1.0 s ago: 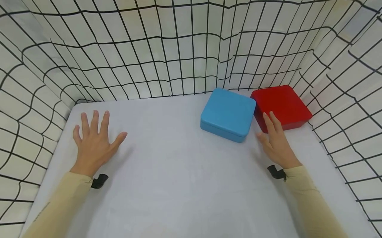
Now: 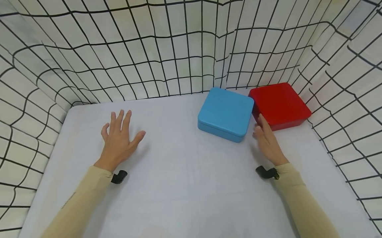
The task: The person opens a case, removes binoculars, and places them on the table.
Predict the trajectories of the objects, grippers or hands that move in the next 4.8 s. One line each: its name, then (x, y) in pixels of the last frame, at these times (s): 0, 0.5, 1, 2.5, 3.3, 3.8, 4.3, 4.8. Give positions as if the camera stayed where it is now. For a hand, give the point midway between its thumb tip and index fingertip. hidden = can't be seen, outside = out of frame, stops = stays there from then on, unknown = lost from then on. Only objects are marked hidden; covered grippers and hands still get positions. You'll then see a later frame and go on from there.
blue case lid: (226, 112) (226, 112) (226, 112) (226, 112) (226, 112) (225, 112) (222, 114) (217, 115)
blue case base: (225, 118) (225, 118) (225, 118) (225, 118) (225, 119) (224, 119) (221, 120) (216, 121)
left hand: (131, 122) (146, 117) (164, 114) (192, 107) (195, 110) (195, 112) (191, 115) (186, 119)
right hand: (248, 120) (245, 120) (243, 121) (239, 123) (239, 123) (238, 122) (236, 123) (232, 125)

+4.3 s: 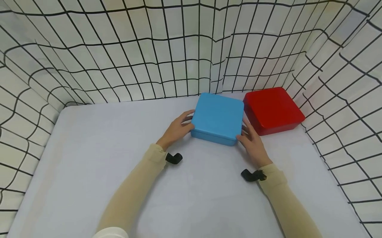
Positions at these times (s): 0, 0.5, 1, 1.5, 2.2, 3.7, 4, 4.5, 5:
blue case lid: (218, 116) (213, 117) (203, 119) (192, 122) (181, 124) (165, 131) (161, 133) (155, 137) (148, 141)
blue case base: (217, 123) (212, 124) (202, 126) (192, 128) (182, 130) (166, 138) (162, 139) (155, 143) (149, 147)
left hand: (187, 118) (183, 122) (173, 126) (161, 130) (151, 134) (133, 143) (129, 145) (122, 149) (115, 153)
right hand: (232, 126) (228, 128) (219, 128) (207, 130) (198, 132) (182, 139) (179, 141) (173, 144) (167, 148)

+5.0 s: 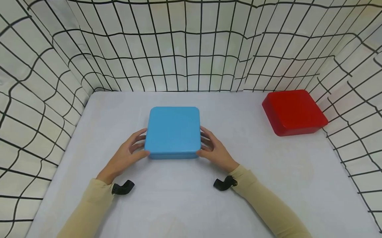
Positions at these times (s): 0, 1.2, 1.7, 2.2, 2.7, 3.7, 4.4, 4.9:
blue case lid: (173, 130) (156, 138) stops
blue case base: (174, 136) (158, 142) stops
left hand: (142, 139) (124, 148) (120, 142) (122, 129) (124, 130) (125, 136) stops
right hand: (190, 139) (176, 146) (176, 146) (179, 143) (180, 144) (178, 134) stops

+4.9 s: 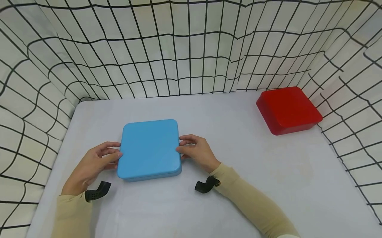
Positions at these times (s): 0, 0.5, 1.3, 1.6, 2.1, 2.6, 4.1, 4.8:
blue case lid: (150, 148) (149, 148) (147, 151) (148, 154) (148, 157) stops
left hand: (115, 149) (115, 149) (113, 152) (114, 154) (114, 157) stops
right hand: (171, 144) (170, 144) (169, 148) (170, 150) (170, 153) stops

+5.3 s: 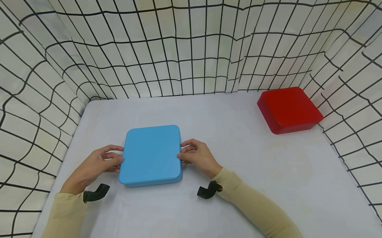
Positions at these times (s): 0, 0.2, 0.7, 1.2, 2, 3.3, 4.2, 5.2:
blue case lid: (151, 153) (151, 153) (150, 153) (150, 153) (149, 150) (147, 135) (149, 126) (151, 116)
left hand: (118, 154) (118, 154) (117, 153) (115, 154) (114, 151) (112, 135) (114, 125) (117, 115)
right hand: (172, 151) (172, 151) (172, 150) (172, 150) (171, 147) (170, 133) (171, 124) (172, 114)

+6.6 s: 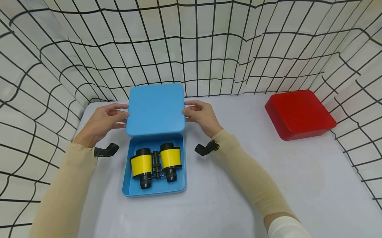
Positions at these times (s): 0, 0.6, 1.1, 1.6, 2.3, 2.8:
blue case lid: (156, 110) (157, 110) (157, 112) (158, 117) (159, 119) (159, 120)
left hand: (122, 109) (125, 110) (127, 113) (129, 118) (131, 121) (130, 122)
right hand: (176, 107) (175, 108) (174, 110) (174, 115) stops

